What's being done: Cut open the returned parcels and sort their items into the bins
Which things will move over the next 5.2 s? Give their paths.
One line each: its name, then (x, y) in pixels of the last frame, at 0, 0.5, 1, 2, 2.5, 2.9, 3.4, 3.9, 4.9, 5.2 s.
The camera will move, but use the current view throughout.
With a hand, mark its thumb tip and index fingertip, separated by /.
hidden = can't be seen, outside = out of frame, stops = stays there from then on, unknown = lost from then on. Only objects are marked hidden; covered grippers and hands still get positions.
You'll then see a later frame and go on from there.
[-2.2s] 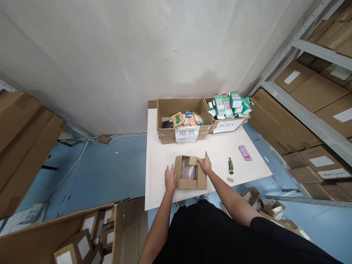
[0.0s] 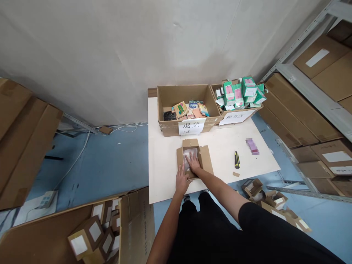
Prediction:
open brown cardboard box: (193, 161) (190, 156) (173, 157) (170, 160) stops
white foam wrapping sheet: (190, 161) (189, 154) (202, 154) (215, 156) (214, 153) (209, 158) (204, 164) stops
peach card pack: hidden hidden hidden (202, 154) (202, 154) (203, 154) (210, 152) (199, 136) (196, 125) (199, 118)
left hand: (191, 180)/(190, 181) (188, 175)/(188, 176) (171, 175)/(172, 172) (210, 157)/(208, 154) (203, 153)/(203, 153) unknown
right hand: (190, 167)/(185, 156) (192, 161)/(186, 152) (208, 167)/(202, 156) (234, 152)/(231, 152) (222, 155)/(220, 149) (216, 166)/(209, 158) (218, 155)/(216, 148) (219, 142)/(213, 130) (209, 131)/(207, 121) (211, 125)/(206, 116)

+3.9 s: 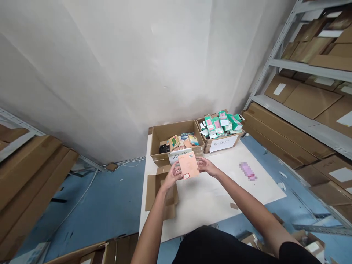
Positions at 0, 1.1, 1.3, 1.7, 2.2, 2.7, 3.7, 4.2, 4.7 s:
open brown cardboard box: (162, 192) (162, 192) (162, 192) (162, 192) (162, 192) (162, 192) (164, 196) (172, 191) (261, 186)
white foam wrapping sheet: (201, 197) (201, 197) (201, 197) (201, 197) (201, 197) (208, 195) (172, 169) (173, 192) (252, 182)
peach card pack: (189, 165) (183, 155) (185, 148) (186, 146) (187, 144) (187, 144) (187, 144) (187, 144) hidden
left hand: (183, 174)/(179, 161) (172, 160)/(168, 152) (183, 156)/(181, 148) (183, 149)/(180, 143) (183, 147)/(180, 143) (196, 201)/(194, 196) (166, 217)/(164, 206) (168, 215)/(172, 212) (252, 206)/(255, 207)
right hand: (198, 170)/(195, 159) (185, 161)/(186, 152) (186, 155)/(184, 148) (193, 146)/(193, 142) (204, 143)/(202, 140) (222, 191)/(221, 184) (168, 186)/(165, 185) (179, 206)/(176, 196) (269, 218)/(267, 214)

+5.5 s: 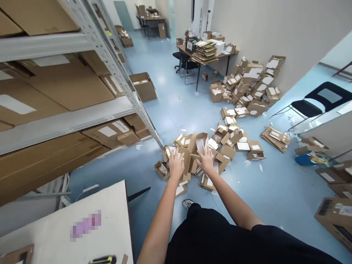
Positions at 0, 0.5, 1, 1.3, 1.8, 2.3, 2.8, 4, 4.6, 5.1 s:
left hand: (182, 160)/(184, 153) (137, 209)/(131, 200) outside unknown
right hand: (197, 159)/(196, 151) (141, 193)/(131, 187) outside unknown

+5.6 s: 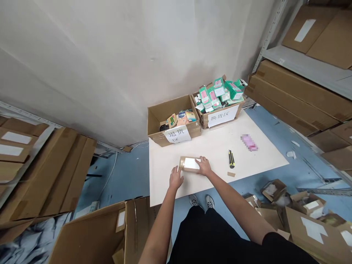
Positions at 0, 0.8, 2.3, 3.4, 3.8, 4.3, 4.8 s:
small taped parcel with white label: (191, 164) (194, 156) (197, 158) (195, 158) (191, 161) stops
black and yellow utility knife: (231, 159) (231, 156) (200, 156) (212, 153) (210, 157) (211, 162) (213, 164)
left hand: (181, 177)/(181, 167) (193, 165)/(189, 150) (200, 169)/(194, 154) (199, 167)/(192, 158) (195, 166)/(194, 157) stops
right hand: (196, 173)/(195, 160) (228, 161)/(230, 154) (200, 165)/(197, 155) (205, 157)/(210, 151) (207, 153)/(208, 154) (206, 157)/(207, 160) (207, 162)/(209, 164)

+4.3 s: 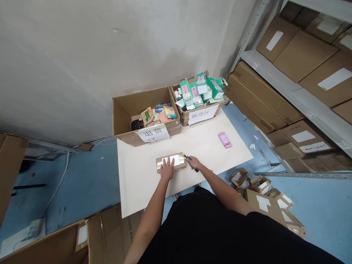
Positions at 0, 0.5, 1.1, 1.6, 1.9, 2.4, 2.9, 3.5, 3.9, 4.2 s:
small taped parcel with white label: (171, 162) (171, 163) (169, 162) (171, 163) (168, 162) (167, 161) (168, 161) (170, 160) (181, 162) (178, 163)
black and yellow utility knife: (191, 162) (193, 165) (186, 162) (183, 152) (185, 155) (188, 163) (189, 161) (187, 166) (189, 152) (189, 159)
left hand: (175, 168)/(174, 159) (175, 168)/(174, 159) (168, 166)/(165, 158) (169, 172)/(173, 160) (168, 171)/(167, 159) (171, 167)/(167, 159) (172, 166)/(169, 159) (167, 162)/(163, 156) (185, 171)/(178, 162) (185, 172)/(174, 163)
right hand: (186, 159)/(188, 161) (187, 163)/(190, 165) (178, 162)/(184, 160) (178, 155)/(182, 153) (178, 164)/(184, 157) (184, 158)/(185, 161) (183, 158)/(186, 160) (181, 163)/(185, 164) (184, 150)/(187, 151) (186, 151)/(186, 155)

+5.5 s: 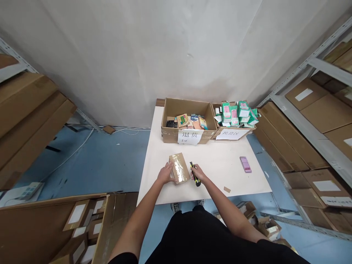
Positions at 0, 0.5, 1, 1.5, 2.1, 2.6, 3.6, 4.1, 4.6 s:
small taped parcel with white label: (179, 168) (188, 168) (188, 167) (194, 168) (199, 168) stops
black and yellow utility knife: (195, 174) (188, 157) (193, 168) (210, 190) (212, 158) (218, 172) (207, 154) (216, 173) (221, 174)
left hand: (176, 181)/(175, 162) (189, 181)/(184, 162) (189, 180)/(184, 162) (193, 182)/(189, 163) (204, 175)/(199, 168) (202, 174)/(201, 165) (195, 174)/(193, 168) (200, 179)/(203, 162) (206, 175)/(198, 164)
right hand: (190, 168)/(191, 166) (186, 160)/(185, 152) (192, 171)/(190, 163) (208, 189)/(204, 182) (208, 159)/(212, 155) (215, 166)/(216, 170) (202, 156)/(206, 156) (210, 170)/(214, 170) (215, 167)/(218, 172)

